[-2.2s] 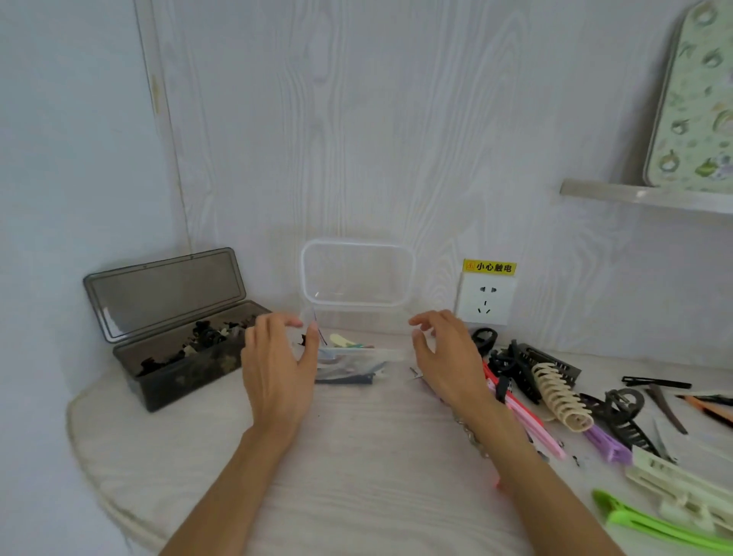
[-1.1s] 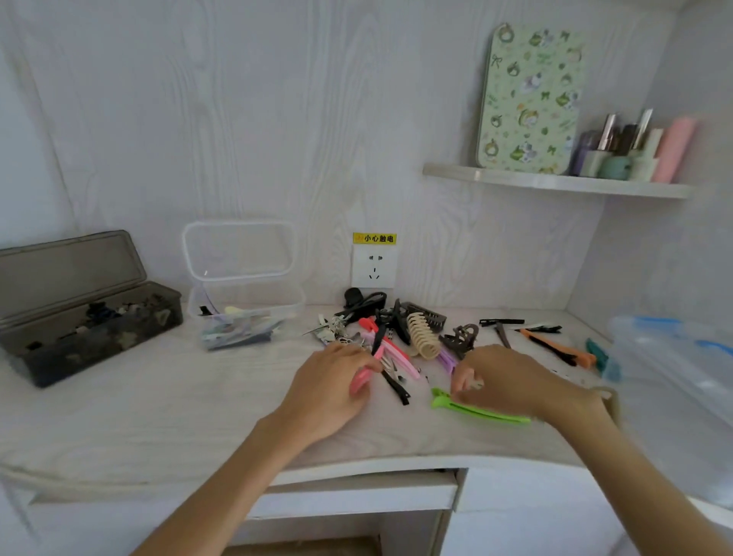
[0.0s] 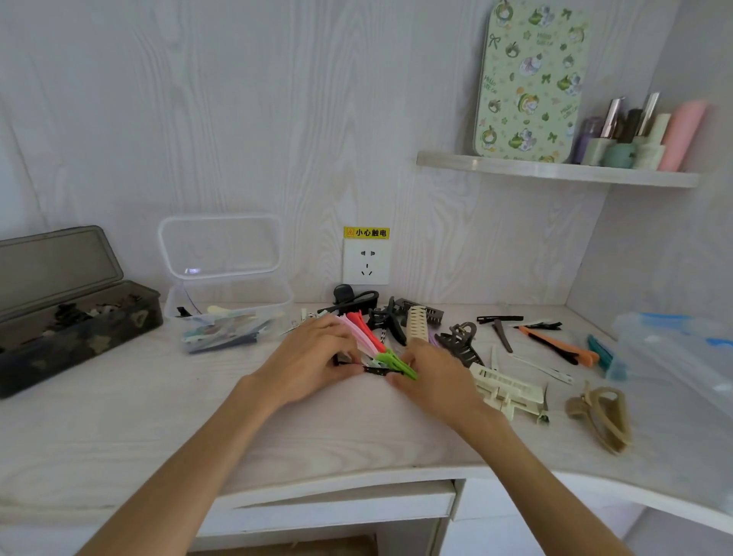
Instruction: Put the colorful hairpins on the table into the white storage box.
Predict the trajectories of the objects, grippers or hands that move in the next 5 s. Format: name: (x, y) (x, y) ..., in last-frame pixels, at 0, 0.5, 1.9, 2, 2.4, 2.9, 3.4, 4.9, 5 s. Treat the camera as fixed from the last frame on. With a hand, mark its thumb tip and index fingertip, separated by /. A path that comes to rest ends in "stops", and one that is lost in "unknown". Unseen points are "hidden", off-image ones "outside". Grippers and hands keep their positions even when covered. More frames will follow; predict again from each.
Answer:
lime green long hair clip: (396, 363) (366, 319) (248, 322) (248, 322) (248, 322) (248, 322) (248, 322) hidden hidden
black alligator hair clip: (369, 368) (241, 257) hidden hidden hidden hidden hidden hidden hidden
coral pink long hair clip: hidden (265, 355) (265, 355) (265, 355) (265, 355) (265, 355) (265, 355) (211, 299) (217, 298)
light pink and red long hair clips: (362, 334) (362, 334) (362, 333) (365, 336) (355, 333) (351, 307) (211, 284) (233, 300) (233, 300)
small white hair clip: hidden (359, 360) (359, 360) (360, 358) (345, 348) (204, 291) hidden hidden hidden
left hand: (367, 365)/(363, 362) (241, 275)/(239, 270) (356, 359)/(360, 352) (360, 358)/(358, 351) (343, 349)/(345, 339) (197, 295)/(198, 291) (167, 299)/(165, 280) (205, 303)/(209, 295) (213, 300)/(209, 281)
right hand: (385, 369)/(400, 361) (365, 329)/(351, 315) (373, 340)/(380, 335) (371, 342)/(384, 340) (378, 340)/(387, 334) (383, 316)/(390, 318) (249, 285)/(247, 283) (268, 295)/(257, 275) (284, 301)/(279, 284)

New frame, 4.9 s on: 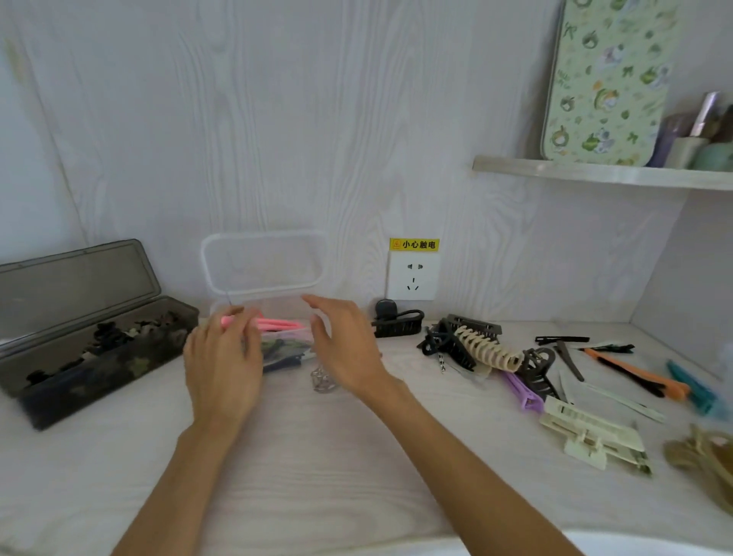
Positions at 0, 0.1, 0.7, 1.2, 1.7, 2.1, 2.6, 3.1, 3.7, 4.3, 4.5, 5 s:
coral pink long hair clip: (261, 323) (268, 323) (278, 329) (264, 328) stops
silver wire claw clip: (324, 379) (326, 375) (406, 380) (424, 371) stops
small mint and lilac hair clips: hidden hidden hidden (340, 350) (359, 362) (349, 380) (331, 312) hidden hidden hidden hidden hidden
thin hairpin with white ornament: hidden hidden hidden hidden (346, 340) (346, 339) (373, 296) (293, 298) hidden hidden hidden hidden
slim black hair clip: (376, 348) (376, 348) (376, 348) (376, 348) (376, 348) (376, 348) (376, 348) (376, 348) (376, 348) (376, 348) (376, 348) (392, 349)
left hand: (249, 324)/(252, 314) (257, 321)/(252, 298) (267, 324)/(264, 319) (326, 356)/(325, 360) (342, 359)/(343, 356) (336, 386)/(336, 377) (304, 327)/(311, 314) (239, 306)/(226, 307) (226, 318)/(220, 316) (233, 313)/(223, 309) (236, 316)/(227, 312) (359, 358)/(370, 338)
right hand: (315, 315)/(302, 292) (333, 322)/(326, 303) (404, 366)/(399, 362) (352, 343)/(356, 335) (378, 334)/(357, 315) (340, 340)/(370, 353) (389, 295)/(381, 295) (317, 297)/(308, 294) (225, 285)/(249, 289) (287, 303)/(289, 307) (325, 299)/(322, 301) (408, 349)/(403, 346)

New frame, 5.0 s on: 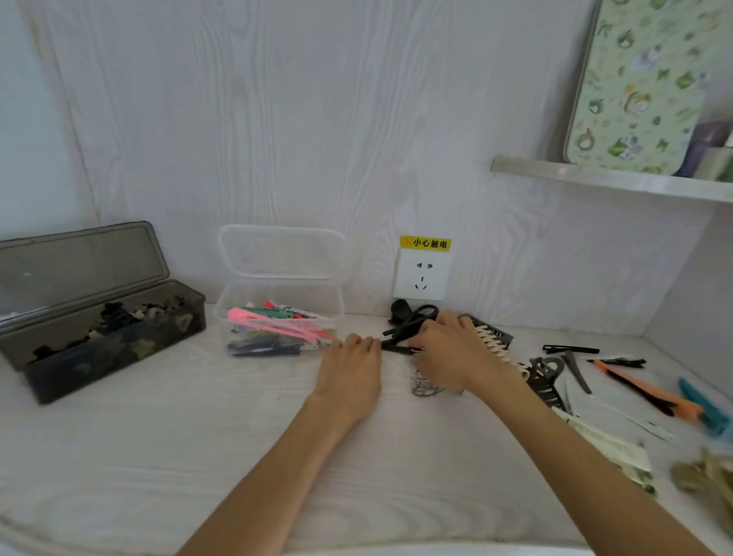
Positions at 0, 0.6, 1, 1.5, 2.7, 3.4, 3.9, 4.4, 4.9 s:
slim black hair clip: (397, 349) (347, 282) (289, 305) hidden hidden hidden hidden hidden hidden
small dark hair clip: hidden hidden hidden hidden (451, 314) (419, 337) (260, 291) hidden hidden
white patterned hair clip: hidden hidden hidden hidden (461, 352) (465, 350) (301, 285) hidden hidden
black looped claw clip: (464, 344) (464, 344) (464, 344) (464, 344) (464, 344) (464, 344) (464, 344) (463, 332) (463, 368)
left hand: (363, 355)/(376, 335) (316, 285)/(320, 283) (261, 306)/(257, 303) (282, 295)/(287, 280) (444, 312)/(441, 319) (385, 329)/(399, 336) (243, 294)/(255, 286) (364, 301)/(377, 302) (421, 326)/(421, 334)
right hand: (414, 350)/(408, 345) (403, 308)/(398, 286) (404, 330)/(376, 316) (464, 324)/(439, 325) (468, 367)/(486, 363) (490, 343)/(485, 359) (332, 280)/(322, 286) (468, 319)/(467, 310) (495, 332)/(478, 321)

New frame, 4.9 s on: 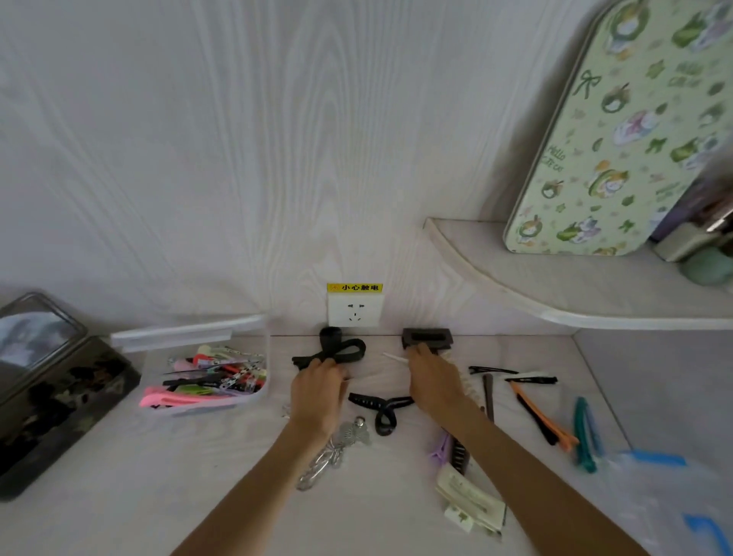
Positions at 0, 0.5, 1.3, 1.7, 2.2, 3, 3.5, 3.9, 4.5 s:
thin cream hair clip: (395, 358) (269, 365) (250, 362) stops
dark rectangular claw clip: (427, 339) (417, 348) stops
brown looped claw clip: (459, 455) (459, 455) (459, 455) (467, 427) (426, 437) stops
purple long hair clip: (442, 449) (442, 449) hidden hidden (423, 411) (428, 402) (439, 392) (268, 361) (231, 371)
small pale yellow hair clip: hidden hidden hidden hidden (468, 448) (445, 449) (484, 417) (349, 381) (233, 385)
left hand: (348, 372)/(351, 371) (237, 382)/(243, 372) (284, 398)/(299, 387) (469, 467)/(490, 457) (397, 415)/(412, 411) (416, 389)/(419, 376) (424, 387)/(421, 384) (242, 372)/(243, 372) (204, 382)/(213, 367)
right hand: (419, 371)/(408, 350) (416, 373)/(418, 360) (361, 410)/(349, 412) (540, 496)/(513, 477) (475, 472)/(480, 445) (455, 435)/(480, 413) (491, 430)/(481, 418) (352, 386)/(335, 379) (311, 387)/(292, 381)

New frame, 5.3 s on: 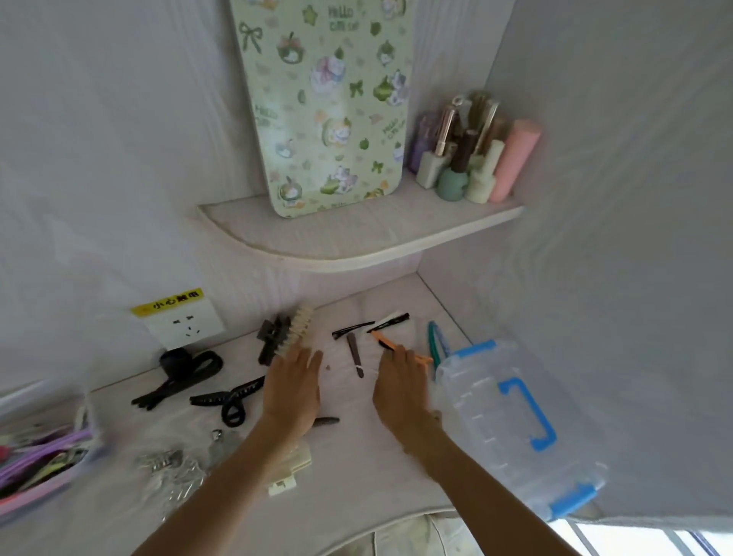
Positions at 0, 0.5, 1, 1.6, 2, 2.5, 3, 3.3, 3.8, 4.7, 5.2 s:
cream ribbed claw clip: (297, 328) (266, 364) stops
orange and black long hair clips: (396, 347) (367, 372) (363, 381) (73, 446) (44, 447) stops
brown flat hair clip: (355, 354) (347, 361) (335, 379) outside hidden hidden hidden hidden hidden hidden hidden
thin black duckbill hair clip: (353, 329) (353, 329) (353, 329) (353, 329) (353, 329) (353, 329) (353, 329) (336, 335) (329, 354) (135, 402) (17, 447)
teal long hair clip: (434, 343) (434, 343) (434, 343) (434, 343) (434, 343) (434, 343) (415, 346) (377, 334) (368, 347) (338, 332) (81, 445)
black, white and blue slim hair clips: (389, 321) (389, 321) (389, 321) (389, 321) (389, 321) (389, 321) (375, 326) (352, 338) (349, 369) stops
left hand: (314, 373)/(318, 343) (335, 364)/(359, 341) (327, 367)/(328, 362) outside outside (287, 379)/(303, 346) (287, 358)/(291, 342) (340, 336)/(330, 311) (335, 351)/(328, 353) (116, 414)/(123, 408) (26, 453)/(25, 439)
right hand: (386, 378)/(390, 353) (379, 385)/(375, 374) (377, 393)/(374, 361) (108, 451)/(60, 449) (110, 446)/(70, 447) (366, 345)/(385, 314) (378, 337)/(394, 308) (371, 352)/(357, 315) (377, 355)/(370, 340) (334, 341)/(336, 337) (92, 434)/(74, 425)

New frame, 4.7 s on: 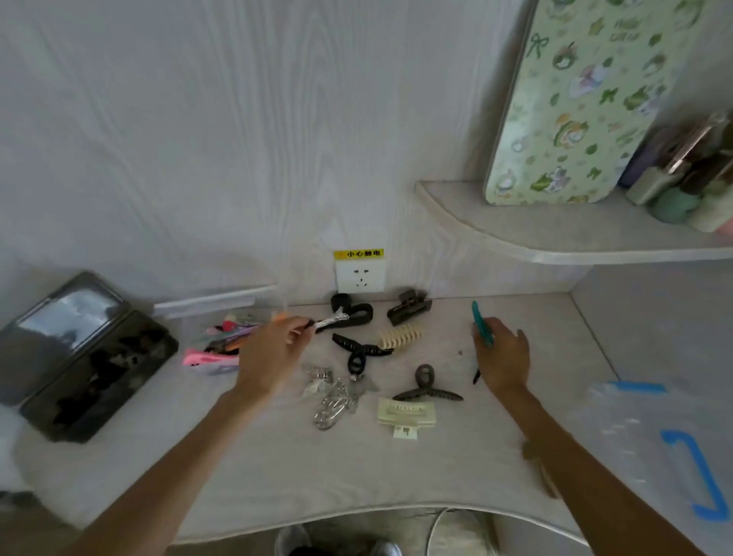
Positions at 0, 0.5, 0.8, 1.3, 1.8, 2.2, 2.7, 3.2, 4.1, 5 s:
thin black duckbill hair clip: (321, 322) (241, 327) (236, 327) (229, 328) (229, 328) (229, 328) (229, 328) (229, 328) hidden hidden
teal long hair clip: (482, 323) (284, 339) (231, 335) (232, 345) (233, 352) (233, 352) (233, 352) (233, 352) (233, 352) (244, 351)
black, white and blue slim hair clips: (476, 376) (476, 376) (476, 376) (476, 376) (476, 376) (476, 376) (487, 369) (468, 355) (223, 334) (228, 335)
left hand: (314, 324)/(315, 323) (250, 331)/(250, 322) (195, 351)/(196, 334) (195, 349)/(187, 357) (277, 334)/(279, 341) (469, 365)/(468, 338) (475, 366)/(475, 356) (452, 349)/(457, 340) (225, 381)/(216, 350) (198, 365)/(195, 370)
right hand: (480, 330)/(480, 327) (295, 333)/(284, 323) (245, 335)/(235, 320) (262, 328)/(258, 317) (339, 341)/(327, 334) (501, 377)/(496, 323) (502, 360)/(499, 359) (473, 358)/(469, 350) (248, 332)/(237, 316) (269, 338)/(265, 335)

